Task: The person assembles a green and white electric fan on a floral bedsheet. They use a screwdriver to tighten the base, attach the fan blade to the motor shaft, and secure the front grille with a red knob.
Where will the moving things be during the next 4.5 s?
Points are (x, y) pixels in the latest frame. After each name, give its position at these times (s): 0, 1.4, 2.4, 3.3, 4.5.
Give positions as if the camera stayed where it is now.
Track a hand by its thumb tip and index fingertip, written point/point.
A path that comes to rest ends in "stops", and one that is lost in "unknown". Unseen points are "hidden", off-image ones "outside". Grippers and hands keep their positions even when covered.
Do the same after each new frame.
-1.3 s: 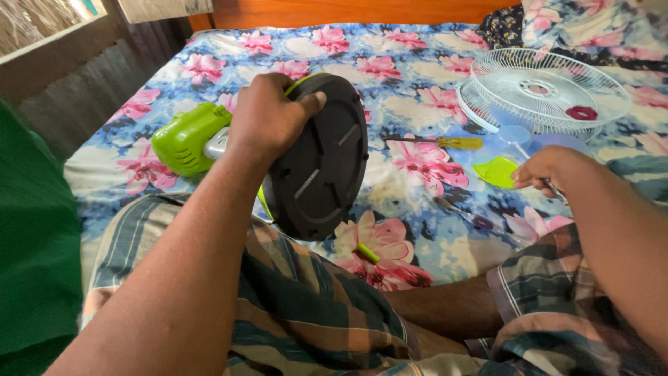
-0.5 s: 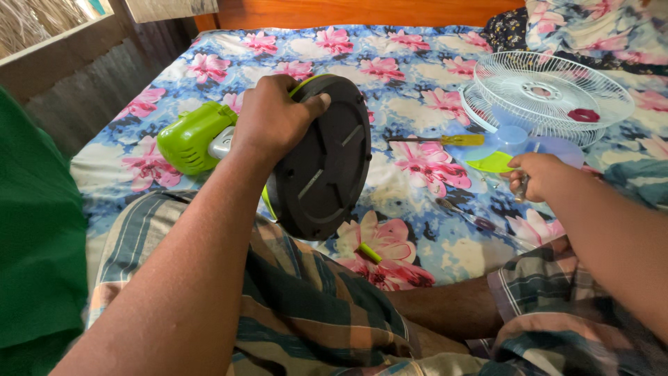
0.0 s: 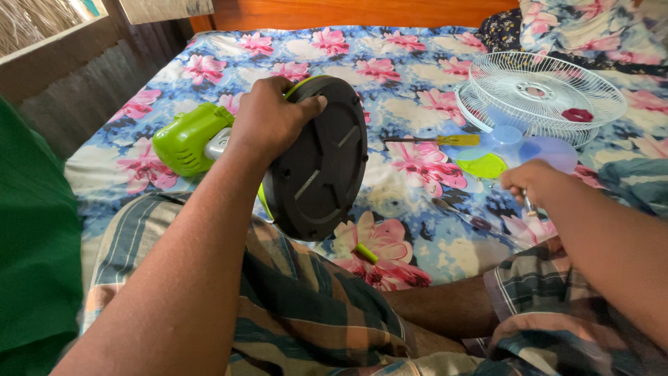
green and white fan body with black-bottomed base: (287, 156) (283, 158) (284, 158) (294, 159) (324, 88)
slim clear-handled screwdriver: (526, 196) (521, 176) (459, 179) (448, 182) (464, 70)
left hand: (321, 103)/(294, 101) (319, 117)/(296, 113) (319, 120)/(298, 114) (328, 127)/(307, 102) (248, 30)/(260, 22)
right hand: (499, 181)/(503, 182) (502, 161)/(502, 160) (435, 176)/(436, 175) (420, 173)/(425, 168) (458, 25)/(462, 35)

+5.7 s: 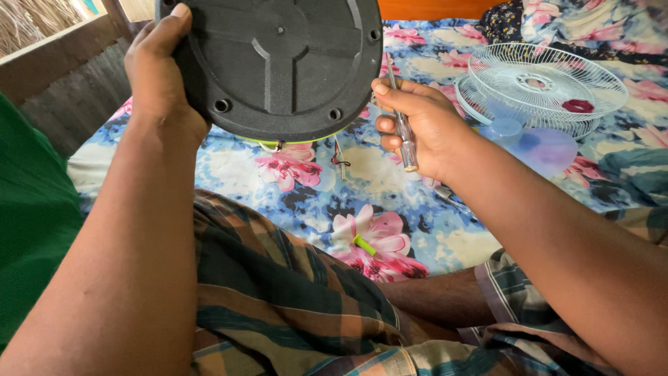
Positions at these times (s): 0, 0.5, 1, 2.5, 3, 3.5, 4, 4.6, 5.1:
green and white fan body with black-bottomed base: (273, 57) (267, 53) (268, 59) (350, 149) (343, 149) stops
slim clear-handled screwdriver: (401, 117) (402, 111) (403, 116) (461, 130) (440, 99) (429, 104) (427, 109) (420, 92) (427, 120)
left hand: (177, 11)/(191, 11) (169, 5)/(187, 3) (171, 14)/(185, 12) (385, 121)/(363, 96) (375, 118)/(354, 90) (375, 113)/(352, 90) stops
right hand: (380, 87)/(380, 92) (385, 74)/(384, 80) (387, 80)/(389, 90) (443, 108)/(448, 108) (406, 88)/(406, 86) (393, 104)/(391, 100) (397, 104)/(395, 104) (385, 99)/(388, 96) (393, 105)/(405, 104)

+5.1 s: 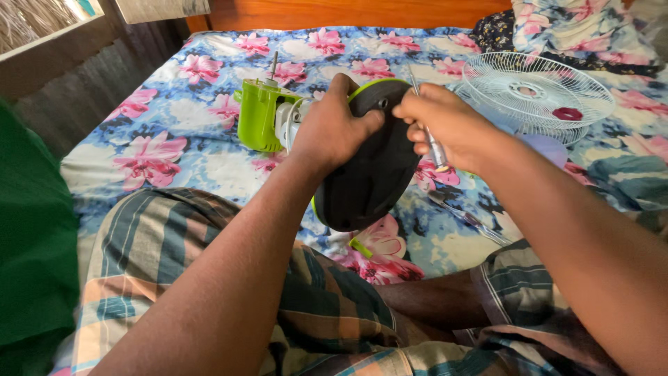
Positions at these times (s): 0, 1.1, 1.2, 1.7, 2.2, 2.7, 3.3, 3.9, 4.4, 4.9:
slim clear-handled screwdriver: (427, 123) (438, 119) (432, 121) (442, 129) (439, 126) (443, 115) (433, 116) (433, 125) (429, 121) (438, 124)
right hand: (395, 108)/(406, 107) (449, 140)/(441, 113) (445, 121)/(428, 110) (443, 120)/(442, 134) (450, 117)/(443, 133) (460, 134)/(449, 110) (440, 134)/(439, 122) (427, 115)/(404, 132) (430, 134)/(422, 117) (443, 114)/(432, 131)

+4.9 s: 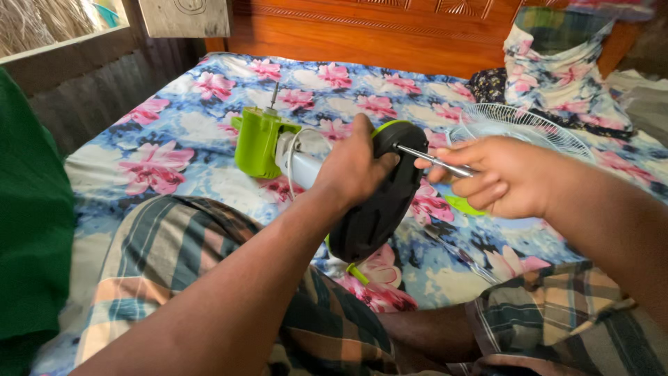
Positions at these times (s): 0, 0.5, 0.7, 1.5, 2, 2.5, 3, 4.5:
slim clear-handled screwdriver: (440, 163) (448, 169) (442, 165) (437, 164) (442, 167) (428, 160) (429, 158) (429, 139)
left hand: (393, 159)/(364, 133) (392, 160)/(364, 133) (395, 159)/(367, 133) (387, 159)/(364, 131) (390, 158)/(366, 128) (390, 160)/(367, 131) (394, 161)/(373, 129) (291, 149)/(280, 159)
right hand: (446, 155)/(435, 169) (434, 161)/(426, 165) (444, 157)/(424, 173) (435, 150)/(409, 163) (434, 152)/(417, 166) (425, 169)/(419, 162) (419, 160)/(410, 151) (410, 161)/(404, 127)

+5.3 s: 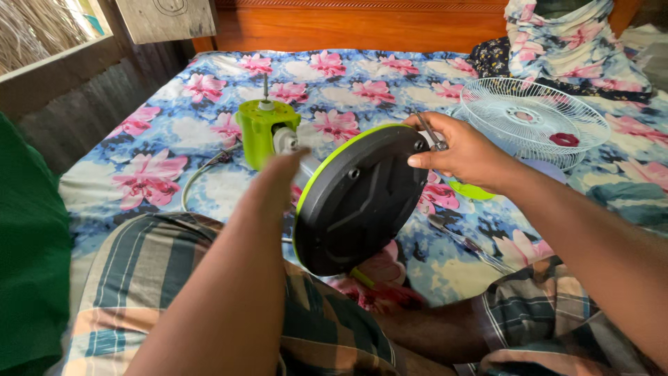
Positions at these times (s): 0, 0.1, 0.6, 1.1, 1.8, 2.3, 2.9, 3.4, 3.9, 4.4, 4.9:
green and white fan body with black-bottomed base: (334, 186) (339, 187) (302, 109) (312, 105) (346, 160) (339, 168) (344, 162) (334, 169) stops
slim clear-handled screwdriver: (430, 135) (434, 140) hidden (323, 215) (389, 125) (482, 205) (481, 246) stops
left hand: (306, 141)/(298, 145) (324, 155)/(315, 159) (293, 91)/(292, 101) (270, 57)/(298, 69) (347, 133)/(322, 94) (349, 163)/(334, 116) (331, 155)/(319, 130) (315, 39)/(317, 33) (305, 37)/(306, 35) (304, 24)/(313, 37) (302, 21)/(333, 41)
right hand: (411, 163)/(401, 133) (417, 168)/(409, 136) (453, 141)/(450, 138) (344, 164)/(348, 176) (411, 97)/(394, 98) (480, 208)/(465, 201) (456, 196)/(455, 187) (389, 28)/(364, 17) (377, 16)/(335, 40) (364, 2)/(333, 38) outside/(333, 44)

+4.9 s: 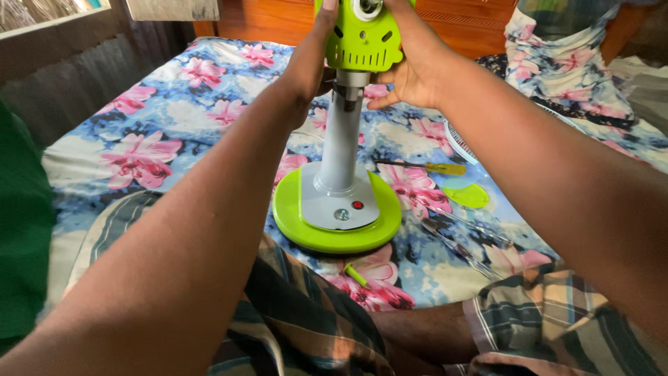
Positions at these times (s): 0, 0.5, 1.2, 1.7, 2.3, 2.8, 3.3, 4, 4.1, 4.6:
left hand: (325, 5)/(350, 30) (365, 165)/(334, 132) (353, 177)/(332, 150) (354, 176)/(332, 148) (355, 176)/(331, 146) (355, 177)/(330, 145) (354, 177)/(330, 146) (365, 172)/(330, 147) (366, 171)/(330, 148) (355, 164)/(326, 139)
right hand: outside/(350, 34) (417, 171)/(416, 169) (484, 230)/(475, 227) (469, 211)/(471, 209) (424, 220)/(420, 213) (437, 220)/(442, 218) (443, 195)/(441, 196) (439, 196)/(439, 201) (435, 199)/(435, 204) (451, 194)/(449, 195)

